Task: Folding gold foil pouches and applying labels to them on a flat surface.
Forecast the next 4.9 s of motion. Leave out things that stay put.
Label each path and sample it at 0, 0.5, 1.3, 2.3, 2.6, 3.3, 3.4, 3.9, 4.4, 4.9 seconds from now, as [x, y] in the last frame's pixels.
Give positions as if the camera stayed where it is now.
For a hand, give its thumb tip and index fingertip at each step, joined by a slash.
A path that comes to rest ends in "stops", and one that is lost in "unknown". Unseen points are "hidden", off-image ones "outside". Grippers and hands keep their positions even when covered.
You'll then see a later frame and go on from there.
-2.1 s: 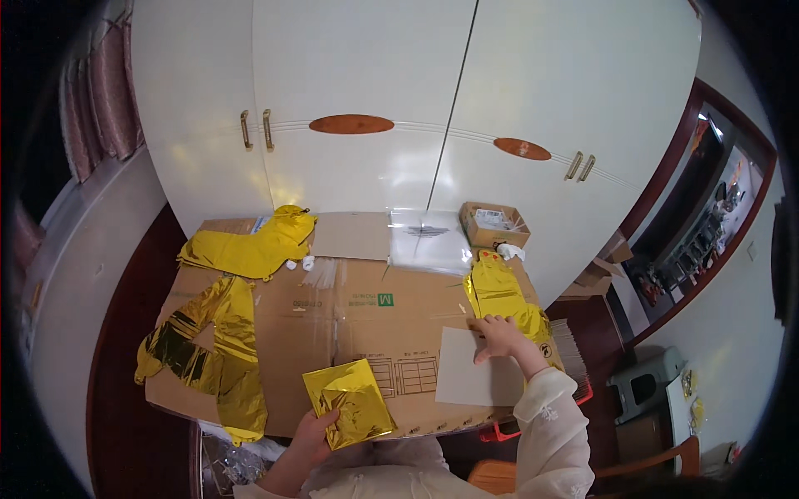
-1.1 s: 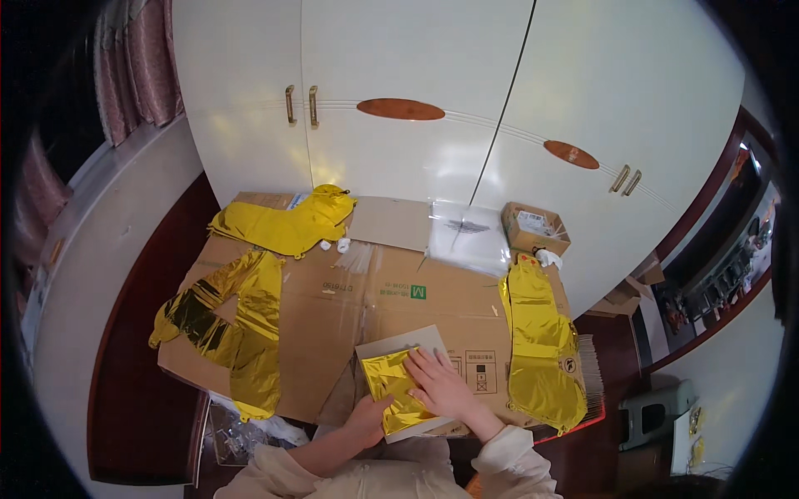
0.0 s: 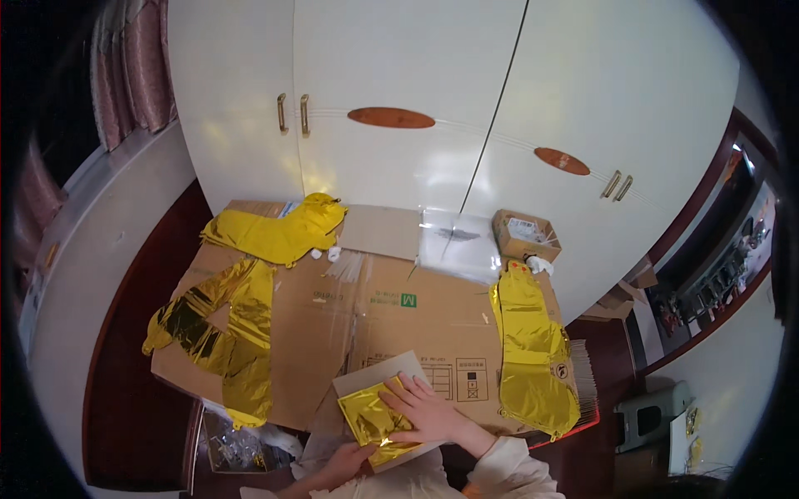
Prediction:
folded gold foil balloon: [381, 420] [337, 414] [341, 417] [362, 419] [350, 403] [361, 407] [363, 407] [361, 400] [363, 397] [355, 422]
backing card with hang hole: [388, 409] [346, 405] [351, 406] [373, 409] [363, 396] [365, 398] [367, 398] [373, 388] [372, 384] [364, 408]
clear plastic bag with printed warning: hidden [457, 244] [455, 241] [430, 338] [427, 346] [412, 357] [414, 357] [408, 361] [399, 369] [376, 390]
left hand: [372, 446]/[380, 452] [333, 447]/[334, 429] [333, 447]/[336, 443] [342, 441]/[347, 448] [336, 428]/[344, 428] [352, 432]/[359, 433] [354, 433]/[361, 434] [360, 428]/[365, 428] [364, 426]/[370, 425] [341, 441]/[348, 437]
right hand: [392, 430]/[388, 388] [460, 276]/[459, 267] [450, 270]/[452, 269] [417, 366]/[417, 358] [412, 376]/[416, 371] [398, 386]/[404, 382] [395, 389]/[402, 385] [382, 394]/[388, 390] [365, 398]/[369, 397] [362, 424]/[366, 419]

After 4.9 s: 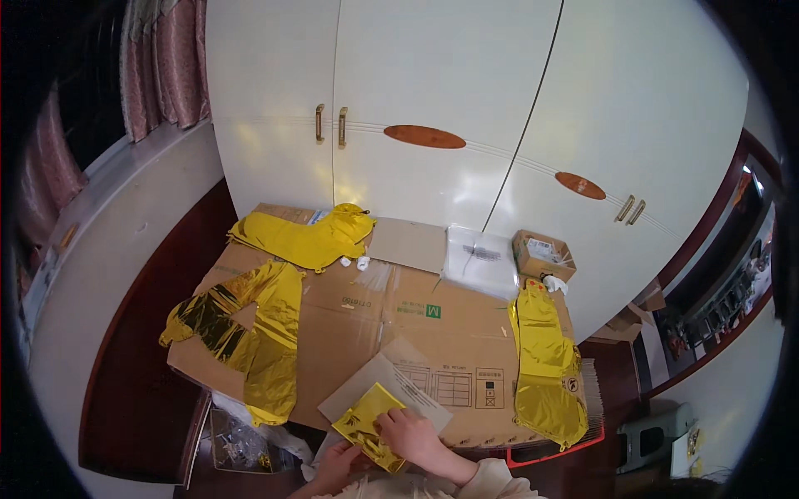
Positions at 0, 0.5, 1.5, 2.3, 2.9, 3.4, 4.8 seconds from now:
folded gold foil balloon: [375, 425] [389, 414] [391, 412] [392, 404] [394, 398] [398, 397] [421, 390]
backing card with hang hole: [385, 412] [388, 404] [387, 403] [388, 393] [386, 391] [392, 388] [414, 385]
clear plastic bag with printed warning: [399, 394] [394, 395] [390, 401] [388, 394] [387, 393] [392, 391] [415, 387]
left hand: [358, 443]/[365, 441] [371, 441]/[379, 445] [374, 444]/[381, 450] [373, 445]/[379, 453] [371, 443]/[377, 453] [394, 409]/[387, 373] [385, 418]/[394, 408]
right hand: [383, 427]/[387, 422] [380, 431]/[380, 425] [384, 448]/[377, 429] [388, 440]/[385, 425] [394, 440]/[385, 425] [403, 409]/[414, 380] [425, 422]/[420, 407]

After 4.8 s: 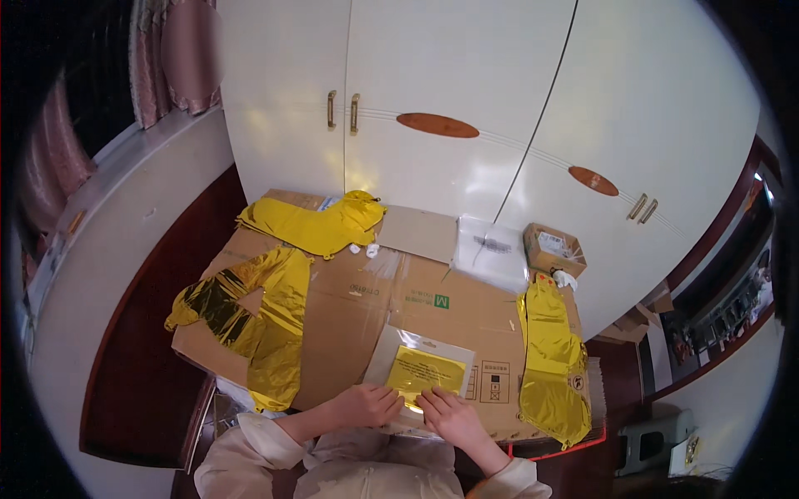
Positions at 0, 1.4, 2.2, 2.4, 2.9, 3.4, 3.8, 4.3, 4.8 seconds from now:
folded gold foil balloon: [426, 380] [422, 351] [430, 370] [428, 375] [422, 377] stops
backing card with hang hole: [419, 375] [415, 346] [424, 366] stops
clear plastic bag with printed warning: [419, 378] [416, 350] [422, 370] stops
thin clear straw: hidden hidden hidden hidden hidden [371, 356] [364, 402] [376, 397] hidden
left hand: [388, 408]/[398, 398] [414, 395]/[411, 374] [387, 297]/[384, 295] [400, 278]/[396, 276] [391, 274]/[388, 276] [365, 371]/[358, 367] [356, 420]/[348, 418] [368, 401]/[366, 397] [372, 398]/[377, 384]
right hand: [429, 414]/[424, 398] [439, 373]/[438, 367] [427, 409]/[422, 388] [411, 417]/[417, 394] [407, 389]/[420, 360] [407, 388]/[417, 361] [407, 391]/[410, 365] [403, 396]/[403, 370] [405, 400]/[398, 376]

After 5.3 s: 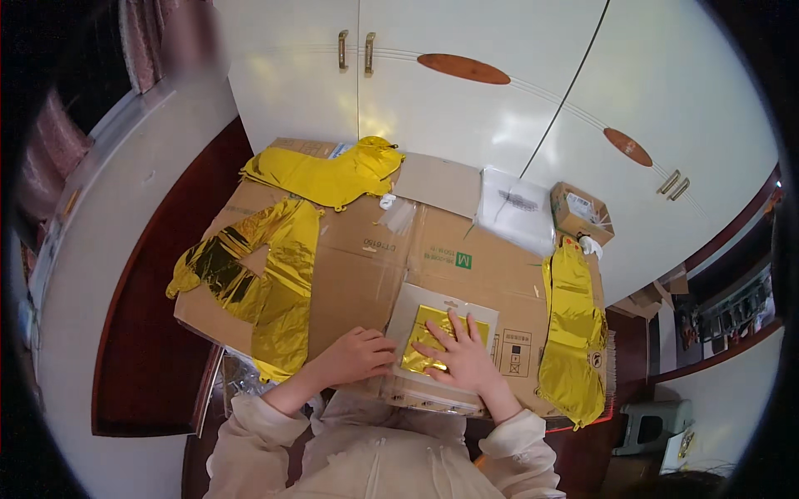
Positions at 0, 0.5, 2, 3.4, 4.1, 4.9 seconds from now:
folded gold foil balloon: [444, 343] [445, 342] [444, 350] [437, 366] stops
backing card with hang hole: [441, 337] [442, 335] [439, 344] [433, 359] stops
clear plastic bag with printed warning: [439, 344] [440, 343] [438, 350] [433, 361] stops
left hand: [387, 373]/[394, 358] [386, 367]/[399, 355] [381, 410]/[395, 367] [376, 395]/[375, 392] [395, 408]/[402, 390] [393, 375]/[399, 363]
right hand: [427, 371]/[416, 346] [428, 369]/[418, 343] [576, 411]/[574, 415] [468, 409]/[474, 409] [464, 418]/[458, 402] [460, 388]/[456, 373]

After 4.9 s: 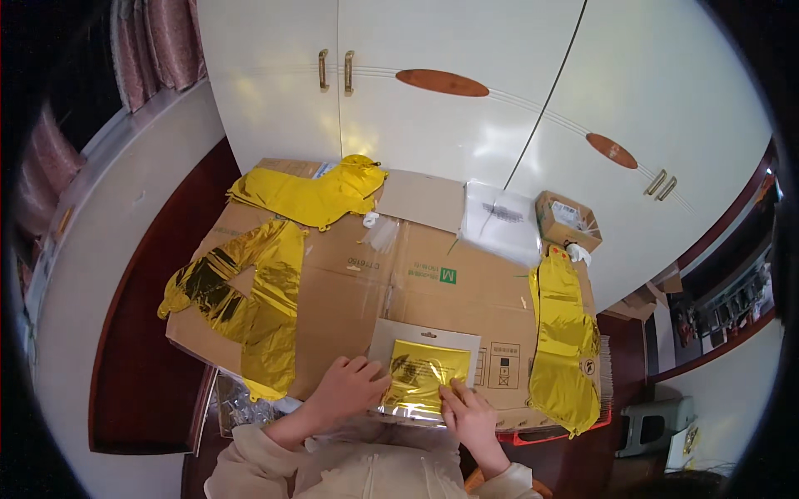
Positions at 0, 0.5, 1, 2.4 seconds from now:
left hand: [381, 392]/[387, 380] [386, 384]/[384, 379] [397, 391]/[391, 345] [392, 384]/[399, 356]
right hand: [450, 402]/[445, 388] [447, 402]/[443, 390] [473, 365]/[480, 353] [442, 395]/[453, 370]

